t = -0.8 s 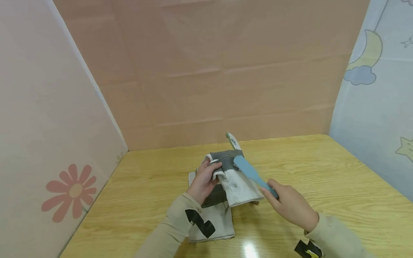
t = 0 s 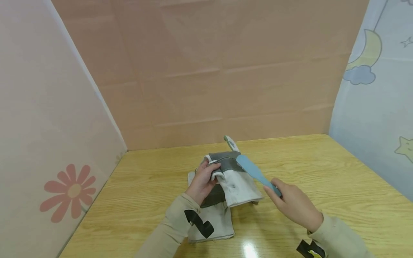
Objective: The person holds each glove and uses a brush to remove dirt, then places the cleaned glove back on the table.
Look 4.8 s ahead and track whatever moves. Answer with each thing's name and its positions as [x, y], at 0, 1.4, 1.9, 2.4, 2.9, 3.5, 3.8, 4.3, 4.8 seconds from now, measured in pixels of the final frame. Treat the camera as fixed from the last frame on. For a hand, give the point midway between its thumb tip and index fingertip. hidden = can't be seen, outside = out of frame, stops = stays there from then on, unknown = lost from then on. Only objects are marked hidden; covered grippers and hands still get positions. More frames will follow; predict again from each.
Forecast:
blue brush: [257, 174] [252, 172] [253, 170] [250, 172] [250, 169] [246, 169] [248, 169] [261, 172] [269, 173]
white and grey work glove: [232, 174] [233, 172] [235, 169] [233, 171] [235, 167] [235, 167] [235, 166] [239, 170] [242, 169]
left hand: [221, 161] [228, 159] [227, 163] [233, 163] [237, 169] [243, 167] [239, 164] [232, 162] [223, 161]
right hand: [272, 195] [266, 192] [267, 191] [265, 193] [261, 188] [259, 189] [260, 188] [271, 187] [275, 184]

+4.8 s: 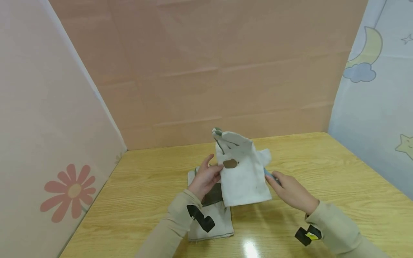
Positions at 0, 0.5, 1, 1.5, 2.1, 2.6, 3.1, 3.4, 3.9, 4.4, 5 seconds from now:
blue brush: [267, 173] [279, 162] [260, 163] [244, 168] [247, 169] [252, 170] [244, 165] [243, 167] [245, 168] [249, 169] [245, 163]
white and grey work glove: [241, 168] [238, 169] [240, 174] stops
right hand: [273, 183] [288, 178] [273, 182] [259, 187] [262, 188] [266, 188] [258, 182] [256, 181] [260, 186] [264, 189] [259, 182]

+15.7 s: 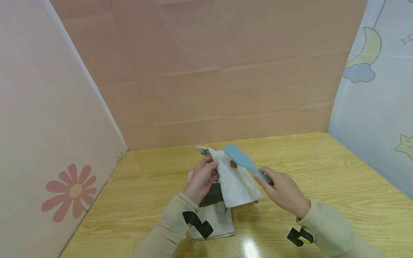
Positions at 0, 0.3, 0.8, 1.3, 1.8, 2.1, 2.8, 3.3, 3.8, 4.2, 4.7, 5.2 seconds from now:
blue brush: [247, 163] [247, 168] [250, 169] [246, 166] [249, 172] [249, 166] [249, 169] [255, 173] [261, 174] [259, 179] [266, 169] hidden
brown dirt clump: [234, 164] [232, 166] [233, 165] [234, 166] [231, 165] [233, 164] [233, 166] [235, 168] [239, 171] [267, 200] stops
right hand: [261, 182] [260, 186] [264, 186] [260, 186] [265, 193] [265, 188] [265, 190] [271, 193] [276, 193] [274, 197] [282, 189] unknown

